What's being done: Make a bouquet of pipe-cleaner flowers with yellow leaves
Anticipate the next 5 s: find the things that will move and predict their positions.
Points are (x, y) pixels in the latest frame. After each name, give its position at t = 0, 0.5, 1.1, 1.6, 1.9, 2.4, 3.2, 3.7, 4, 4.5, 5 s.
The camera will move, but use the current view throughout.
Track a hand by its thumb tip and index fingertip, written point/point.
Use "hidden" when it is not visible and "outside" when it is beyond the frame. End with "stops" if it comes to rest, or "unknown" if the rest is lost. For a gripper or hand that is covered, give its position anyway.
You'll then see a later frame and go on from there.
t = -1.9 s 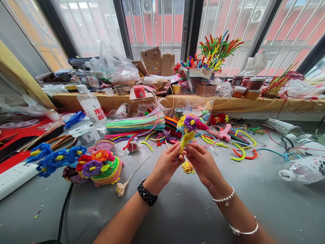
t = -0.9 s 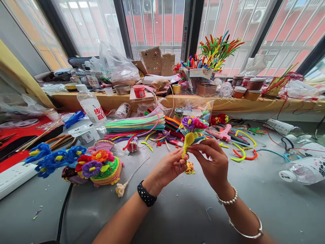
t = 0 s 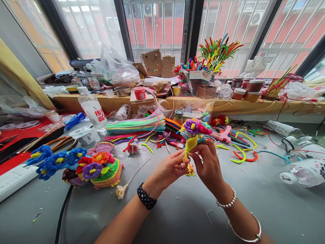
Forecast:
left hand: (187, 155)/(189, 153) (188, 156)/(188, 156) (185, 154)/(185, 154) (186, 155)/(186, 156) (183, 153)/(184, 154) (185, 155)/(186, 155) stops
right hand: (192, 152)/(191, 153) (194, 155)/(191, 154) (196, 155)/(189, 153) (196, 156)/(190, 153) (192, 153)/(191, 150) (190, 151)/(190, 155) (189, 153)/(181, 150) (188, 152)/(181, 150) (188, 153)/(180, 153) (189, 153)/(182, 156) (189, 153)/(182, 157)

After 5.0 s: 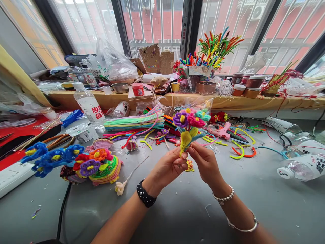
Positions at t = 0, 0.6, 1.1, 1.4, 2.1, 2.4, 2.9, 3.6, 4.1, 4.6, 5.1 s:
multicolored pipe-cleaner flower bouquet with yellow leaves: (188, 129) (187, 128) (187, 127) (191, 131) (190, 132) (185, 131) (187, 132) (189, 133) (189, 139) (172, 129) (182, 130)
left hand: (185, 151)/(184, 153) (184, 151)/(184, 153) (180, 144)/(183, 145) (179, 144)/(179, 138) (190, 152)/(192, 152) (187, 149)/(189, 149) (189, 151)/(191, 149) (189, 150)/(192, 148) (186, 152)/(187, 153) (183, 146)/(184, 147) (188, 152)/(189, 151)
right hand: (187, 149)/(181, 153) (187, 149)/(180, 146) (187, 148)/(181, 140) (185, 151)/(179, 140) (187, 146)/(184, 149) (189, 149)/(185, 145) (189, 152)/(184, 147) (190, 144)/(189, 140) (189, 147)/(186, 142) (184, 149)/(180, 148) (187, 144)/(183, 143)

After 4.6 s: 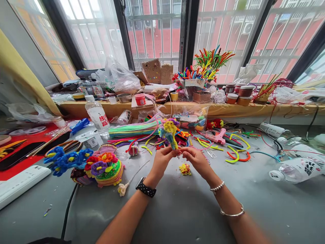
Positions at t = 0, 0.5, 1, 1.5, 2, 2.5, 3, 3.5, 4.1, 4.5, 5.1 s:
multicolored pipe-cleaner flower bouquet with yellow leaves: (170, 134) (179, 135) (185, 139) (182, 141) (184, 142) (182, 137) (184, 140) (187, 141) (183, 139) (179, 141) (181, 139)
left hand: (179, 150)/(181, 151) (184, 155)/(185, 154) (185, 154)/(189, 154) (185, 155)/(188, 158) (188, 158)/(190, 164) (183, 154)/(187, 158) (184, 157)/(189, 163) (187, 157)/(191, 161) (183, 155)/(182, 152) (172, 147)/(171, 144) (171, 148)/(170, 150)
right hand: (181, 152)/(177, 152) (184, 148)/(180, 148) (184, 148)/(182, 151) (188, 147)/(187, 144) (189, 150)/(187, 149) (193, 148)/(194, 142) (193, 146)/(194, 144) (194, 146)/(195, 143) (183, 149)/(181, 152) (178, 153)/(177, 153) (180, 152)/(177, 150)

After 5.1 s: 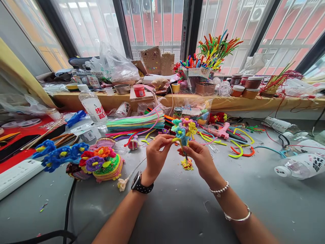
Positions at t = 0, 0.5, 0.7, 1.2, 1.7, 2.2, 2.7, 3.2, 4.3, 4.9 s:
multicolored pipe-cleaner flower bouquet with yellow leaves: (184, 134) (183, 134) (183, 134) (184, 133) (179, 135) (191, 138) (193, 137) (195, 137) (192, 141) (175, 132)
left hand: (174, 143)/(172, 145) (172, 143)/(172, 147) (173, 143)/(172, 144) (182, 146)/(181, 140) (182, 144)/(184, 144) (193, 156)/(195, 155) (191, 154)/(190, 152) (192, 153)/(192, 157) (193, 156)/(192, 156) (180, 143)/(179, 141)
right hand: (183, 147)/(180, 145) (182, 148)/(179, 146) (182, 147)/(179, 145) (183, 147)/(179, 145) (187, 144)/(185, 142) (193, 140)/(190, 136) (193, 140)/(193, 133) (194, 142)/(194, 133) (193, 147)/(190, 134) (183, 149)/(180, 144)

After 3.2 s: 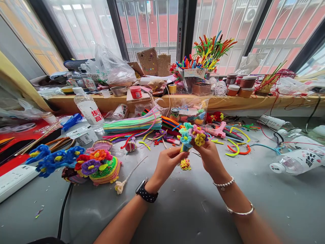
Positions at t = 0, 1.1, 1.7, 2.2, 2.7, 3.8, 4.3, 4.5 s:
multicolored pipe-cleaner flower bouquet with yellow leaves: (191, 138) (189, 142) (172, 132) (178, 134) (176, 130) (167, 129) (174, 129) (181, 131)
left hand: (188, 153)/(189, 157) (189, 156)/(189, 156) (176, 144)/(176, 142) (183, 148)/(182, 146) (182, 147)/(184, 148) (179, 146)/(179, 147) (182, 148)/(184, 151) (184, 152)/(186, 156)
right hand: (190, 142)/(190, 133) (189, 147)/(186, 135) (180, 149)/(177, 145) (177, 149)/(176, 155) (176, 151)/(171, 153) (176, 156)/(174, 156) (184, 144)/(182, 146) (186, 146)/(183, 143)

